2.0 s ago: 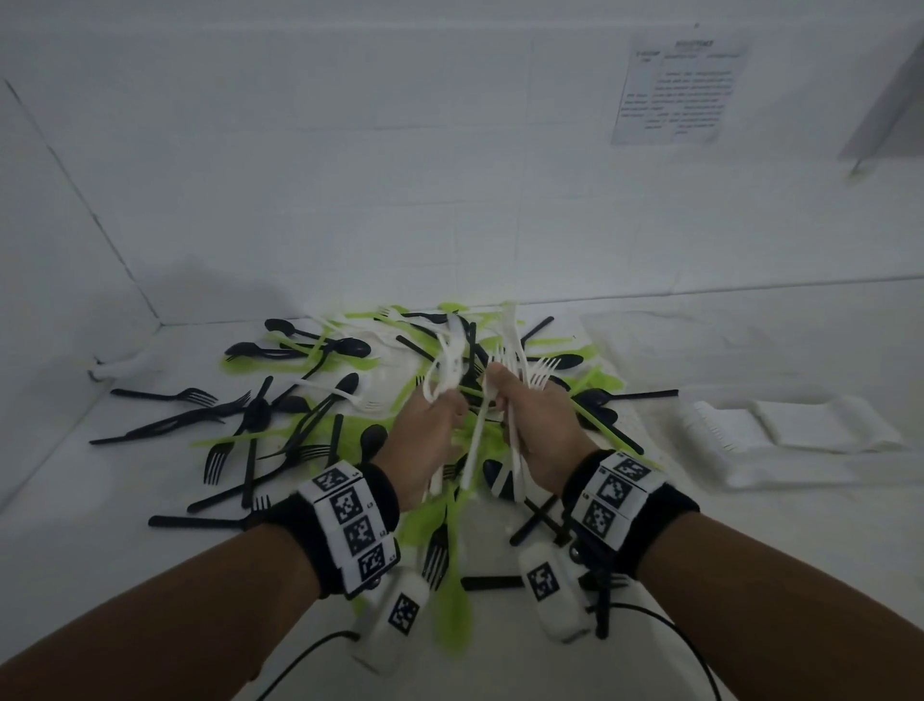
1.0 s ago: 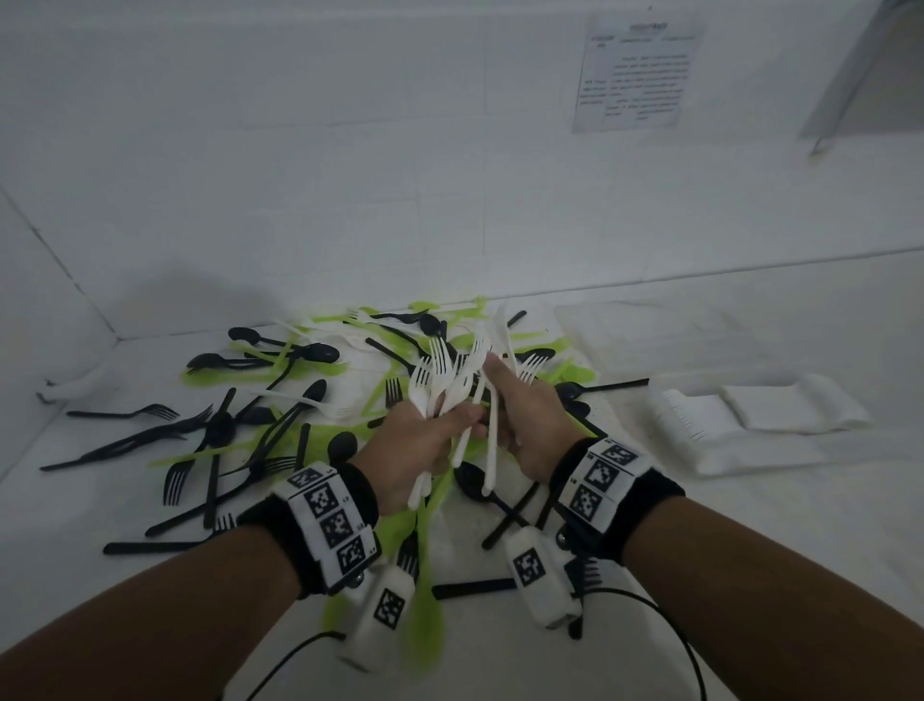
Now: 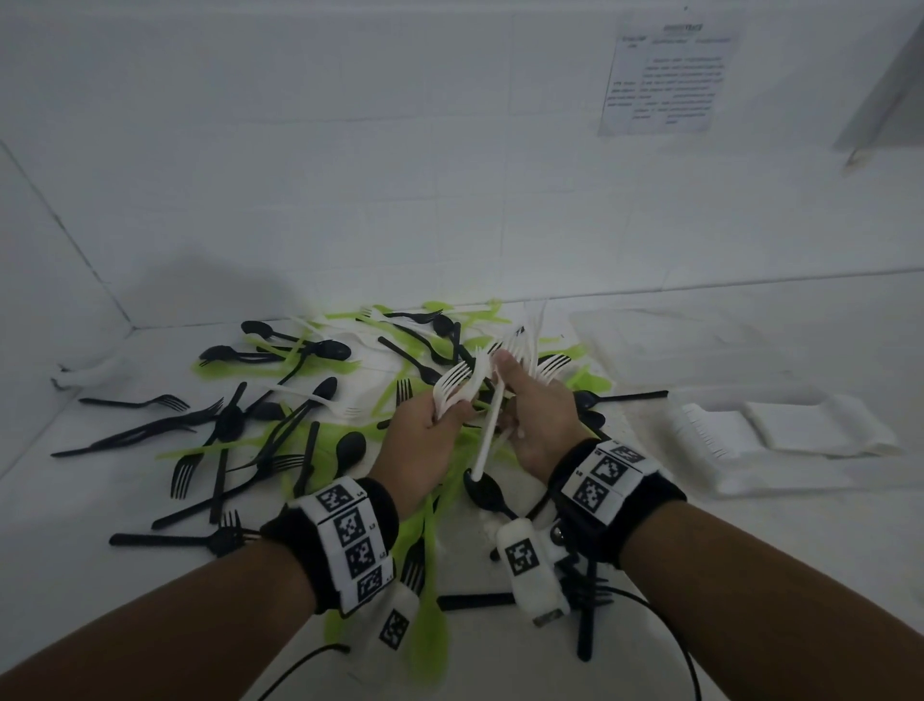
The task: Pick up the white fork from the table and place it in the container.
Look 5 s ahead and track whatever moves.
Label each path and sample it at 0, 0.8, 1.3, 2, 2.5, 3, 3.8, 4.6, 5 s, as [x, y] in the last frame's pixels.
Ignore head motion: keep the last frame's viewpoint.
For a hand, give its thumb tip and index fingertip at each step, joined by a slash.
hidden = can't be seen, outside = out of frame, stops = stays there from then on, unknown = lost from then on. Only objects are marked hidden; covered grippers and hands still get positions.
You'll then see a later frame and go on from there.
bunch of white plastic forks: [491, 387] [484, 401] [473, 404] [514, 411] [503, 410] [493, 409] [444, 390] [431, 398] [432, 372]
left hand: [466, 399]/[481, 409] [469, 398]/[477, 368] [476, 400]/[493, 417] [439, 364]/[446, 376] [485, 381]/[509, 394] [490, 387]/[510, 374] [458, 347]/[443, 354] [416, 364]/[416, 356] [445, 352]/[433, 361]
right hand: [497, 354]/[494, 377] [483, 360]/[485, 381] [473, 363]/[468, 390] [517, 361]/[512, 380] [515, 368]/[494, 395] [492, 371]/[481, 369] [481, 382]/[473, 384] [492, 379]/[482, 398] [456, 388]/[433, 393]

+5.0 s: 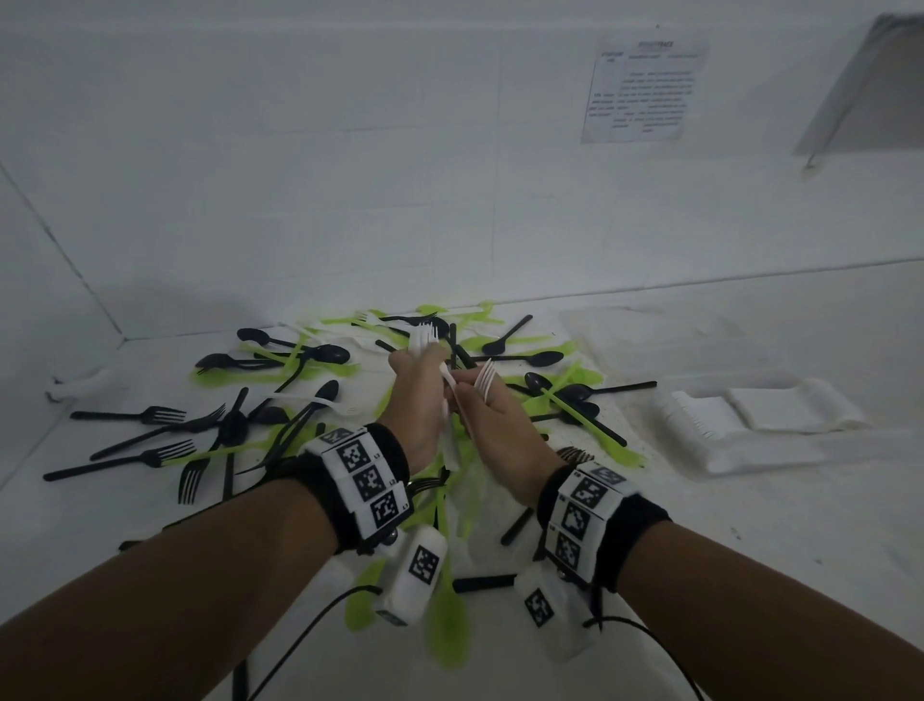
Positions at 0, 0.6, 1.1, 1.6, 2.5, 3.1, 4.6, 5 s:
bunch of white plastic forks: [437, 369] [441, 375] [438, 389] [472, 410] [801, 407] [836, 420] [758, 418] hidden
left hand: [450, 348]/[437, 358] [443, 365]/[444, 356] [447, 389]/[448, 336] [484, 434]/[471, 361] [787, 415]/[779, 399] [813, 431]/[807, 420] [752, 357]/[741, 363] [530, 393]/[473, 337]
right hand: [462, 383]/[439, 388] [463, 375]/[458, 364] [450, 387]/[431, 353] [492, 415]/[467, 381] [850, 406]/[821, 395] [881, 419]/[862, 407] [779, 343]/[776, 344] [562, 352]/[558, 344]

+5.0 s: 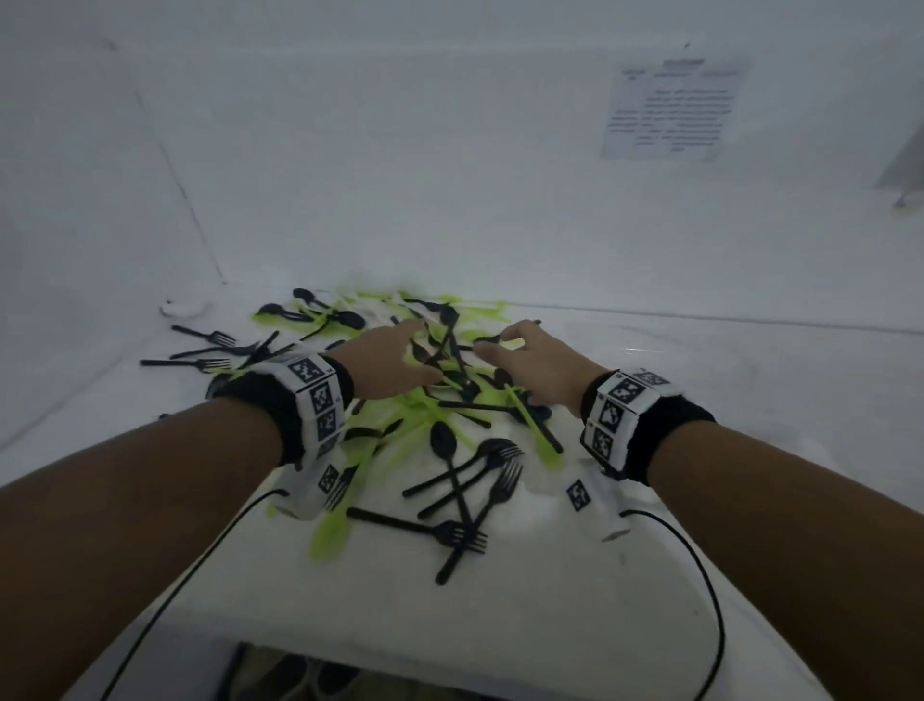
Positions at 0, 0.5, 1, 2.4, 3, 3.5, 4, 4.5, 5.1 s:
bunch of white forks and spoons: hidden hidden [317, 345] [344, 292] [345, 300] [341, 315] [368, 282] [370, 259] [329, 290]
small bunch of white forks: hidden hidden hidden hidden [301, 315] [288, 281] [323, 325] [282, 304] [259, 307]
left hand: [447, 371]/[425, 318] [278, 381]/[277, 348] [268, 357]/[267, 343] [296, 305]/[302, 305] [297, 308]/[295, 305] [287, 285]/[293, 267] [311, 318]/[323, 318] [283, 308]/[279, 313] [269, 315]/[250, 310]
right hand: [472, 339]/[498, 338] [322, 350]/[353, 354] [315, 345]/[323, 344] [355, 298]/[363, 302] [341, 317]/[359, 317] [349, 324]/[350, 326] [372, 285]/[382, 289] [361, 266]/[391, 238] [326, 296]/[315, 296]

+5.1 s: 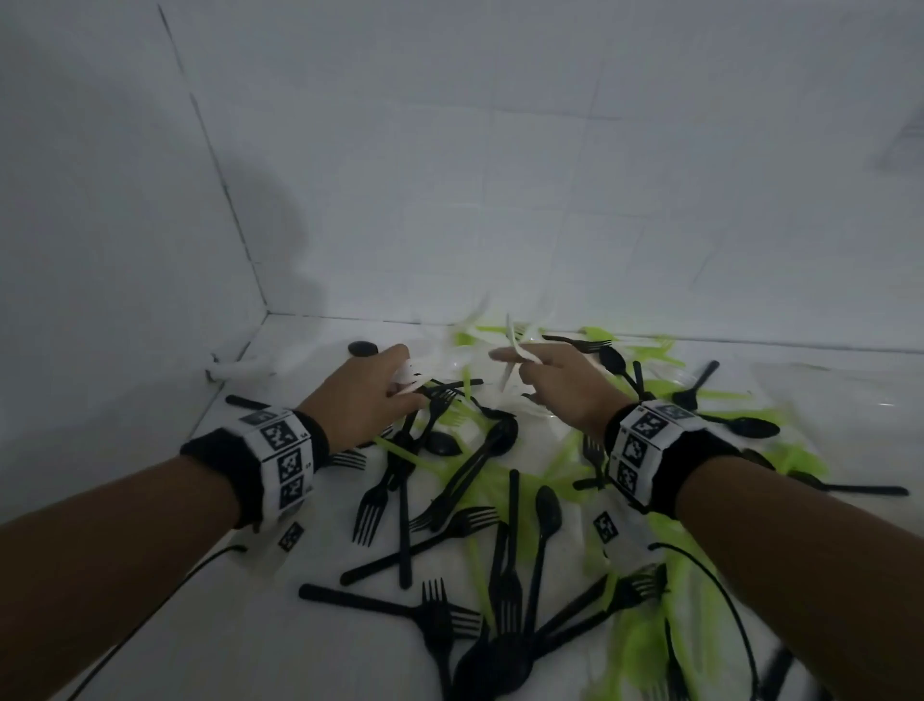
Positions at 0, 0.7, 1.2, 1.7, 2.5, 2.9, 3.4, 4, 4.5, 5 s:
bunch of white forks and spoons: [515, 351] [534, 401] [547, 326] [601, 342] [498, 339] [501, 337] [588, 310] [659, 333] [581, 347] [664, 278]
small bunch of white forks: [411, 382] [431, 384] [459, 377] [564, 412] [452, 335] [414, 384] [502, 345] [568, 347] [533, 351] [548, 345]
left hand: [429, 394]/[399, 388] [415, 392]/[416, 400] [471, 377]/[461, 388] [550, 408]/[544, 395] [451, 341]/[443, 321] [413, 401]/[407, 400] [499, 352]/[497, 356] [554, 351]/[549, 349] [526, 354]/[515, 344] [539, 352]/[531, 353]
right hand: [516, 363]/[488, 358] [543, 412]/[550, 411] [555, 331]/[560, 352] [602, 354]/[607, 366] [517, 356]/[519, 360] [511, 356]/[522, 349] [601, 330]/[612, 333] [658, 355]/[666, 376] [602, 356]/[611, 365] [648, 301]/[641, 304]

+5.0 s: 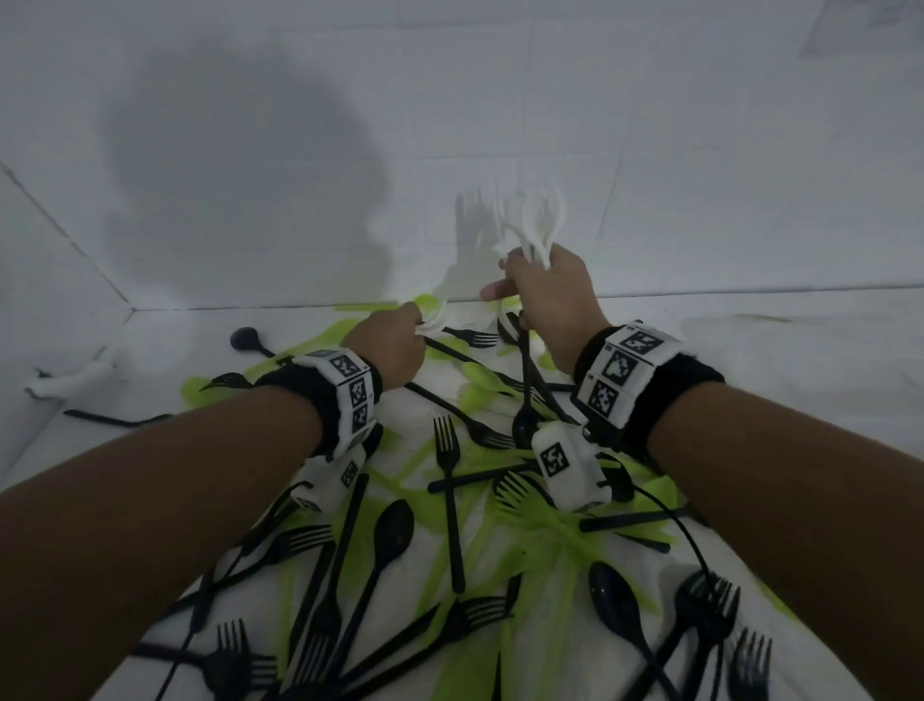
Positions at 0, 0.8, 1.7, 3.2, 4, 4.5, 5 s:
bunch of white forks and spoons: [531, 231] [556, 288] [552, 311] [486, 309] [322, 364] [331, 367] [310, 400]
small bunch of white forks: [430, 321] [386, 285] [438, 236] [418, 322] [215, 358] [60, 338] [183, 489]
black plastic fork: [491, 373] [446, 343] [462, 389] [445, 411] [313, 408] hidden hidden
left hand: [416, 331]/[413, 332] [395, 280]/[380, 287] [445, 244]/[440, 264] [435, 362]/[441, 358] [240, 356]/[251, 359] [83, 345]/[100, 351] [174, 509]/[178, 493]
right hand: [513, 262]/[511, 267] [561, 318]/[583, 327] [584, 327]/[589, 337] [473, 323]/[484, 358] [290, 409]/[318, 427] [337, 401]/[361, 414] [329, 435]/[345, 417]

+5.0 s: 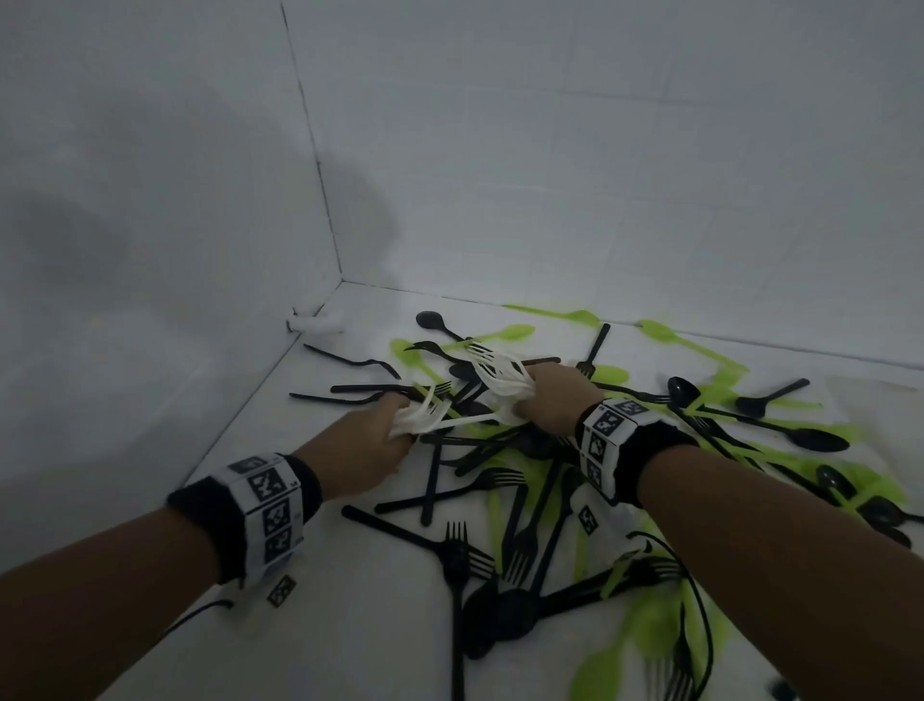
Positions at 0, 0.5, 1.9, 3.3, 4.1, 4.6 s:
bunch of white forks and spoons: [501, 374] [592, 317] [791, 473] [785, 448] [777, 447] [782, 437]
small bunch of white forks: [419, 416] [414, 407] [718, 454] [658, 453] [675, 433] [675, 424]
white plastic spoon: [469, 421] [524, 385] [665, 522] hidden hidden hidden
left hand: [413, 430]/[412, 419] [398, 421]/[396, 409] [752, 465]/[735, 473] [678, 490]/[668, 486] [714, 450]/[732, 448] [705, 447]/[725, 443]
right hand: [515, 405]/[523, 395] [581, 341]/[584, 350] [771, 487]/[735, 504] [749, 448]/[721, 449] [720, 444]/[686, 446] [736, 440]/[708, 447]

